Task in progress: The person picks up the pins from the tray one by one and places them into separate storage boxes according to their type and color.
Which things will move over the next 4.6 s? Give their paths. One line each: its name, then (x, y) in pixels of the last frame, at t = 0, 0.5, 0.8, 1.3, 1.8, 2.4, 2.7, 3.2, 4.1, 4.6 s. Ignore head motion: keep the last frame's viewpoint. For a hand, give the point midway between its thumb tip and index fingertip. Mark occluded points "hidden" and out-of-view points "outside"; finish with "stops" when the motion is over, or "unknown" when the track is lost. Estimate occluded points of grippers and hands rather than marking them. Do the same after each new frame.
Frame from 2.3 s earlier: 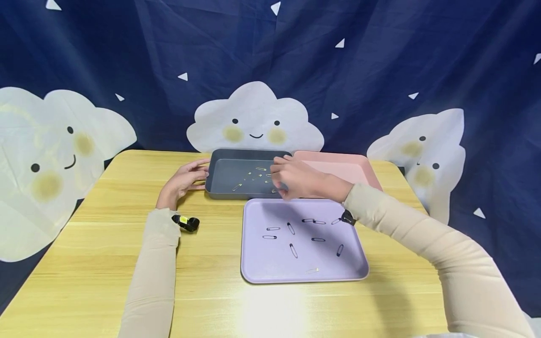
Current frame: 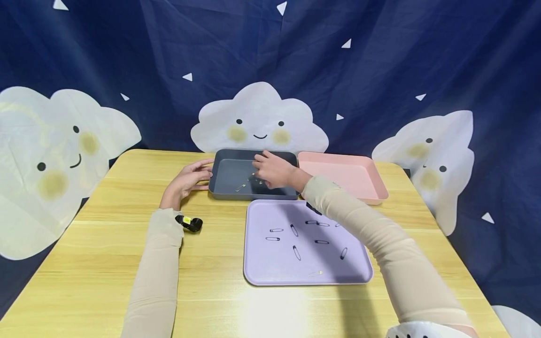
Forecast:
right hand: (261, 178) (262, 179) (266, 178) (278, 180) (290, 193) (297, 219) (303, 240) (314, 265) stops

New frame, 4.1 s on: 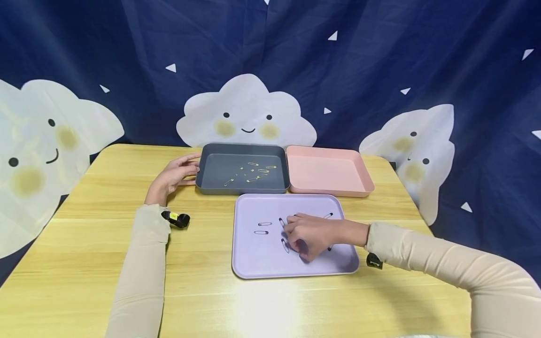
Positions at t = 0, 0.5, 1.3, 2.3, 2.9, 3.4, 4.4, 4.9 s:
gold safety pin: (304, 261) (302, 259) (301, 256) (284, 193) (275, 158) (269, 148) (265, 163) (265, 167)
right hand: (302, 257) (300, 254) (299, 248) (288, 193) (279, 158) (276, 150) (272, 161) (272, 163)

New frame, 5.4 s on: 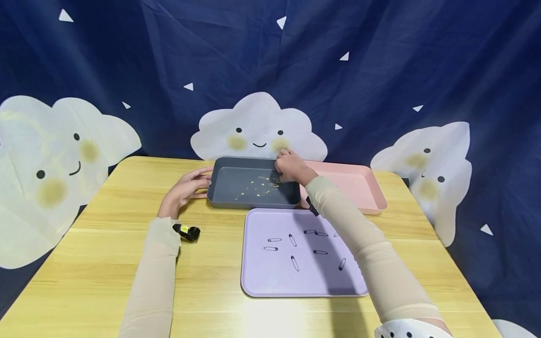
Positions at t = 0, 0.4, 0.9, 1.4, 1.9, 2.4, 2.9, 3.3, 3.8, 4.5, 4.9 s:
left hand: (208, 175) (208, 175) (209, 174) (210, 174) (240, 167) (300, 197) (312, 226) (310, 231) stops
right hand: (282, 176) (283, 174) (299, 165) (342, 161) (374, 167) (386, 174) (386, 184) (382, 189) (382, 190) (379, 189) (376, 189)

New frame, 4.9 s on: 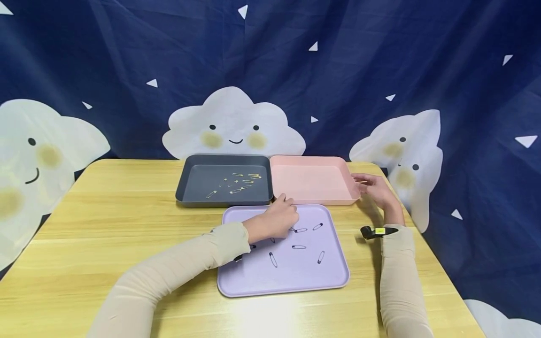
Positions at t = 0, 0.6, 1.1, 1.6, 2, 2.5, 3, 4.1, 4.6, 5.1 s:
black safety pin: (291, 228) (291, 228) (291, 224) (289, 206) (288, 186) (292, 171) (291, 174) hidden hidden hidden
left hand: (287, 229) (286, 229) (287, 224) (280, 207) (279, 184) (282, 170) (284, 174) (278, 178) (280, 178) (286, 184)

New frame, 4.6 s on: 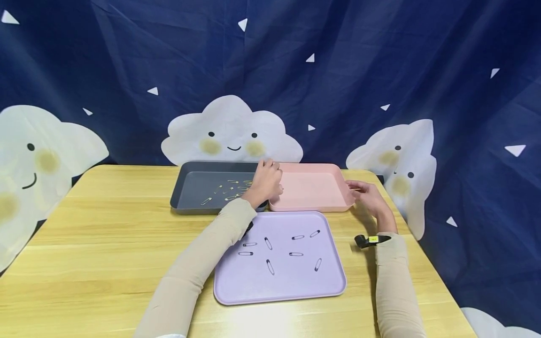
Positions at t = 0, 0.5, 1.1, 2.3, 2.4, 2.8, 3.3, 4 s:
left hand: (277, 184) (284, 190) (295, 211) (294, 239) stops

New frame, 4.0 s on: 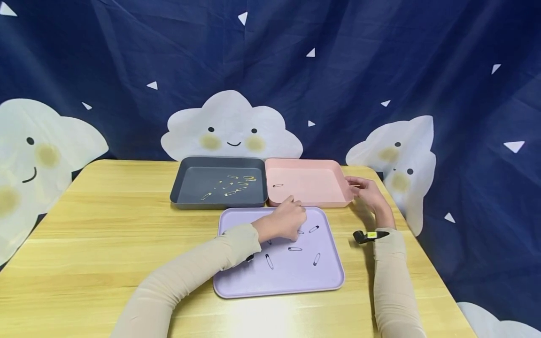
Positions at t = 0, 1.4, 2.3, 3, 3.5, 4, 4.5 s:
black safety pin: (299, 232) (299, 231) (293, 189) (286, 185) (283, 188) (281, 191) hidden
left hand: (295, 233) (295, 231) (286, 191) (280, 187) (277, 189) stops

